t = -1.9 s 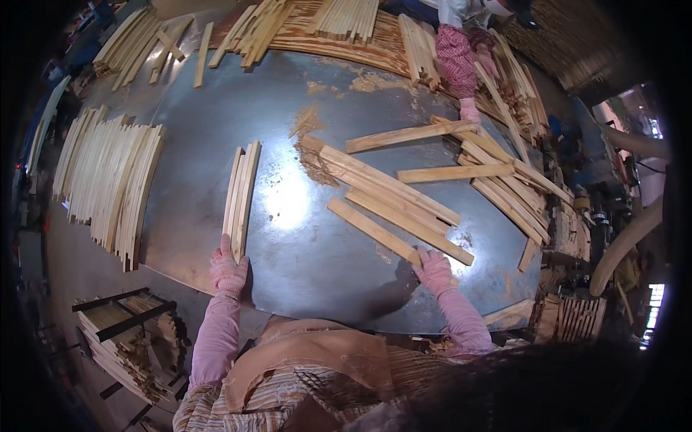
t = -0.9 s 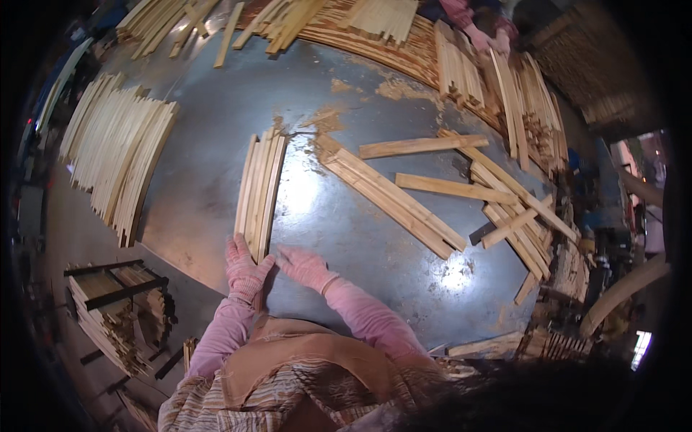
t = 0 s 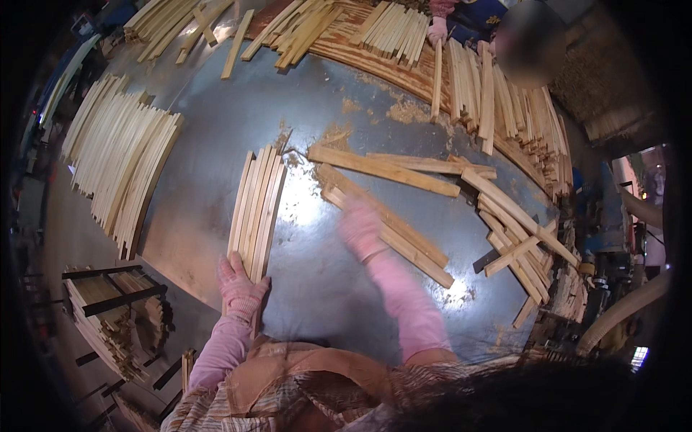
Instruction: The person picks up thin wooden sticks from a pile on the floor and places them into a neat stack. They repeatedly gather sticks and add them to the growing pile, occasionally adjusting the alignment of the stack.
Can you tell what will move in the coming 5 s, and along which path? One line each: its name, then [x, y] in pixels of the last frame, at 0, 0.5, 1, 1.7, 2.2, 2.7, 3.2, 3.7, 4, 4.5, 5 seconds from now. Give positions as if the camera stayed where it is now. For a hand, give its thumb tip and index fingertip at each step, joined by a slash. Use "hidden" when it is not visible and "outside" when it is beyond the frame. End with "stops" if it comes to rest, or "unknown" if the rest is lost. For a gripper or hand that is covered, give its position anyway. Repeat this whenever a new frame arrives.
bundle of pale wooden sticks: [254, 214] [235, 201] [229, 199] [171, 190] [155, 177] [163, 174] [163, 174] [163, 174] [163, 174] hidden hidden
flat wooden stick: [264, 219] [244, 211] [246, 210] [204, 188] hidden hidden hidden hidden hidden hidden hidden
flat wooden stick: [270, 224] [250, 216] [254, 215] [210, 189] hidden hidden hidden hidden hidden hidden hidden
tan wooden stick: [389, 238] [389, 238] [389, 238] [384, 242] [289, 201] [374, 199] [354, 218] hidden hidden hidden hidden
long pale wooden stick: hidden hidden hidden hidden hidden hidden [522, 229] [512, 215] [476, 247] [486, 273] [490, 287]
flat wooden stick: hidden hidden hidden hidden hidden hidden hidden hidden [472, 249] [470, 252] [421, 240]
flat wooden stick: hidden hidden hidden hidden hidden hidden hidden [504, 278] [504, 278] [504, 278] [486, 282]
left hand: [266, 280]/[232, 252] [238, 274]/[208, 245] [244, 273]/[214, 246] [197, 238]/[175, 211] [178, 230]/[161, 204] [205, 214]/[190, 186] [357, 282]/[369, 256] [309, 283]/[308, 262] [376, 267]/[377, 264] [387, 278]/[382, 266] [392, 287]/[391, 277]
right hand: [342, 218]/[346, 201] [380, 171]/[373, 169] [336, 116]/[339, 98] [383, 273]/[395, 256] [271, 219]/[279, 196] [356, 207]/[380, 193] [365, 240]/[368, 237] [454, 220]/[460, 222] [423, 255]/[429, 244] [463, 255]/[471, 247] [473, 293]/[477, 293]

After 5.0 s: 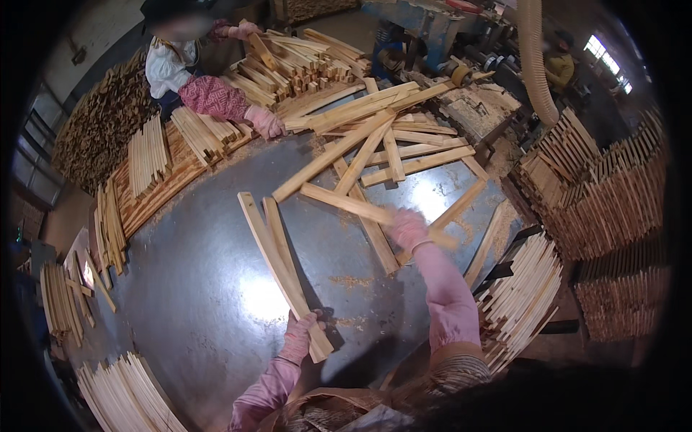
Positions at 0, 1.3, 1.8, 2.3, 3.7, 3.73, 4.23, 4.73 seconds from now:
long pale wooden stick: [281, 275] [242, 322] [193, 340] [168, 409] hidden hidden hidden hidden
flat wooden stick: [285, 265] [261, 314] hidden hidden hidden hidden hidden hidden
flat wooden stick: [376, 214] [267, 320] hidden hidden hidden hidden hidden hidden
tan wooden stick: [368, 221] [275, 321] hidden hidden hidden hidden hidden hidden
tan wooden stick: [447, 218] [433, 232] [393, 250] [241, 340] [159, 385] [159, 385] hidden hidden
yellowish wooden stick: hidden hidden hidden hidden hidden hidden [354, 173] [332, 180]
left hand: [309, 316]/[306, 307] [255, 332]/[281, 328] [226, 367]/[205, 362] [215, 429]/[194, 426] [171, 351]/[157, 341] [178, 351]/[163, 342] [295, 359]/[282, 346] [291, 314]/[275, 303]
right hand: [382, 231]/[388, 224] [407, 259]/[427, 248] [417, 298]/[424, 298] [328, 351]/[296, 354] [254, 379]/[254, 374] [258, 375]/[257, 369] [336, 211]/[336, 207] [323, 185]/[318, 184]

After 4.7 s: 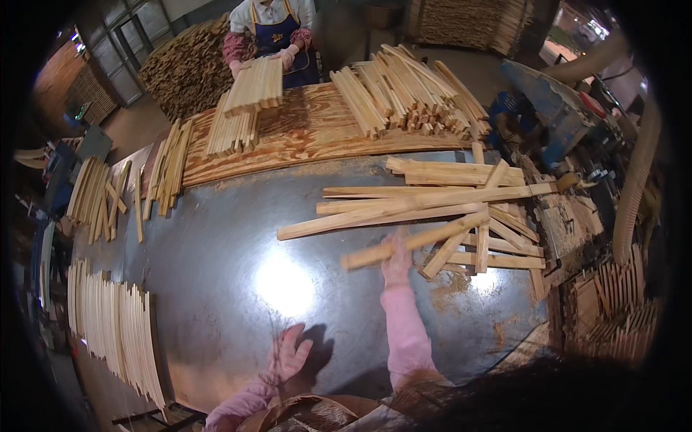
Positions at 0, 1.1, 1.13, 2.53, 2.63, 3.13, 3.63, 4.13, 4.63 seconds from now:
yellowish wooden stick: [413, 241] [240, 326] [236, 331] [131, 359] [120, 344] stops
long pale wooden stick: hidden [274, 320] [274, 320] [274, 320] [274, 320] [252, 342] [168, 335] [163, 350] hidden
pale wooden stick: hidden hidden hidden hidden hidden [245, 338] [276, 345] [203, 352] [167, 344]
tan wooden stick: hidden hidden hidden hidden hidden hidden [294, 358] [298, 353] [195, 274]
left hand: [311, 344]/[302, 326] [254, 332]/[255, 334] [247, 333]/[248, 337] [150, 357]/[146, 349] [136, 343]/[129, 339] [186, 364]/[180, 352] [177, 368]/[161, 353] [216, 374]/[212, 371] [185, 369]/[168, 357]
right hand: [402, 239]/[398, 234] [330, 317]/[333, 302] [328, 324]/[330, 309] [203, 358]/[210, 335] [263, 393]/[260, 370] [230, 348]/[243, 337] [310, 377]/[319, 361] [312, 347]/[317, 327] [204, 325]/[214, 312]

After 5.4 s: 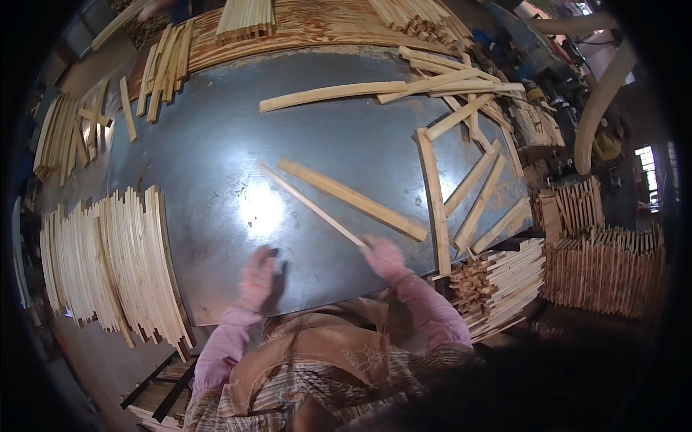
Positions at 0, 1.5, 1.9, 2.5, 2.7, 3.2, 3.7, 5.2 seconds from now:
long tan wooden stick: [355, 200] [219, 242] [164, 267] hidden hidden hidden hidden hidden
long wooden stick: [436, 200] [429, 186] [379, 214] [393, 207] [390, 211] [398, 208] [311, 210] hidden
tan wooden stick: [471, 179] [471, 179] [471, 179] [414, 215] [407, 212] [416, 212] hidden hidden
left hand: [274, 262]/[268, 250] [213, 277]/[203, 272] [245, 255]/[263, 245] [366, 231]/[368, 247] [373, 235]/[372, 252] [377, 234]/[380, 244] [297, 275]/[275, 257] [247, 213]/[249, 214]
right hand: [360, 252]/[365, 238] [423, 235]/[444, 221] [361, 257]/[355, 252] [388, 250]/[392, 244] [434, 219]/[450, 217] [425, 238]/[438, 231] [485, 162]/[489, 156] [336, 126]/[345, 114]

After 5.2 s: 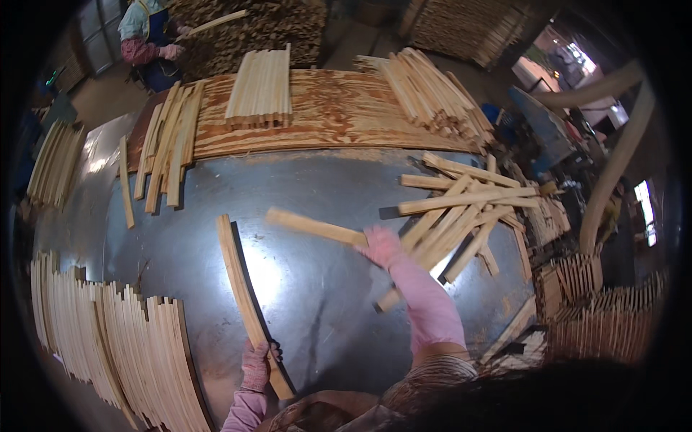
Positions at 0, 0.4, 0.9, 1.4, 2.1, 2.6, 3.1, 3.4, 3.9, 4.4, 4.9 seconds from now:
long wooden stick: [247, 302] [308, 325] [217, 341] [201, 363] hidden hidden hidden hidden hidden hidden hidden
flat wooden stick: [330, 231] [336, 306] [221, 339] hidden hidden hidden hidden hidden hidden hidden hidden
wooden stick with dark bark edge: hidden [446, 232] [450, 234] [325, 349] [319, 318] [308, 326] [291, 331] [296, 333] [293, 339] [265, 340] [145, 352]
small bunch of wooden sticks: hidden hidden hidden [463, 270] [463, 270] [471, 276] [460, 278] [453, 297] [464, 310] [423, 323] [204, 367]
left hand: [264, 341]/[265, 338] [299, 338]/[317, 341] [229, 384]/[213, 378] [291, 350]/[275, 330] [322, 347]/[307, 324] [307, 357]/[293, 339] [302, 359]/[283, 342] [304, 359]/[291, 344] [305, 367]/[290, 353] [280, 384]/[259, 371] [159, 386]/[146, 375]
right hand: [359, 248]/[369, 232] [336, 333]/[338, 324] [412, 236]/[413, 243] [375, 336]/[362, 325] [399, 298]/[409, 284] [454, 288]/[468, 275] [446, 306]/[470, 288] [436, 321]/[446, 310] [448, 343]/[457, 335] [419, 349]/[437, 331] [233, 402]/[239, 368]

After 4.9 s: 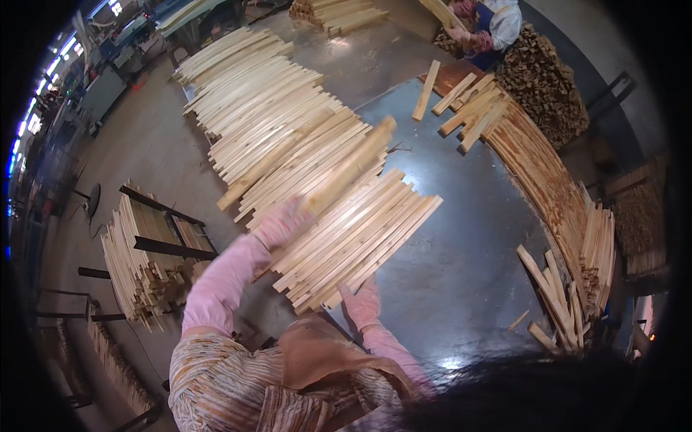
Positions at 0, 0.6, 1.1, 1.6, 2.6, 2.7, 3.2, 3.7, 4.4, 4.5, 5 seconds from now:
wooden stick with dark bark edge: [330, 186] [299, 164] [278, 156] [278, 156] hidden hidden hidden hidden hidden hidden hidden
wide bundle of pale wooden sticks: [351, 238] [351, 238] [333, 225] [383, 247] [469, 122] [437, 142] [343, 245] [340, 226] [346, 233] [352, 236] [352, 235]
left hand: [309, 216]/[299, 197] [274, 194]/[270, 169] [274, 229]/[262, 207] [316, 281]/[305, 260] [371, 111]/[363, 63] [352, 130]/[350, 85] [308, 208]/[316, 197] [283, 222]/[291, 213] [269, 259]/[274, 261] [271, 260]/[278, 262] [305, 217]/[306, 212]
right hand: [342, 288]/[376, 274] [343, 289]/[375, 272] [348, 288]/[381, 273] [426, 271]/[438, 266] [507, 194]/[538, 181] [479, 203]/[510, 186] [401, 305]/[421, 290] [362, 295]/[379, 285] [370, 293]/[373, 287] [373, 293]/[376, 288] [375, 289]/[379, 287]

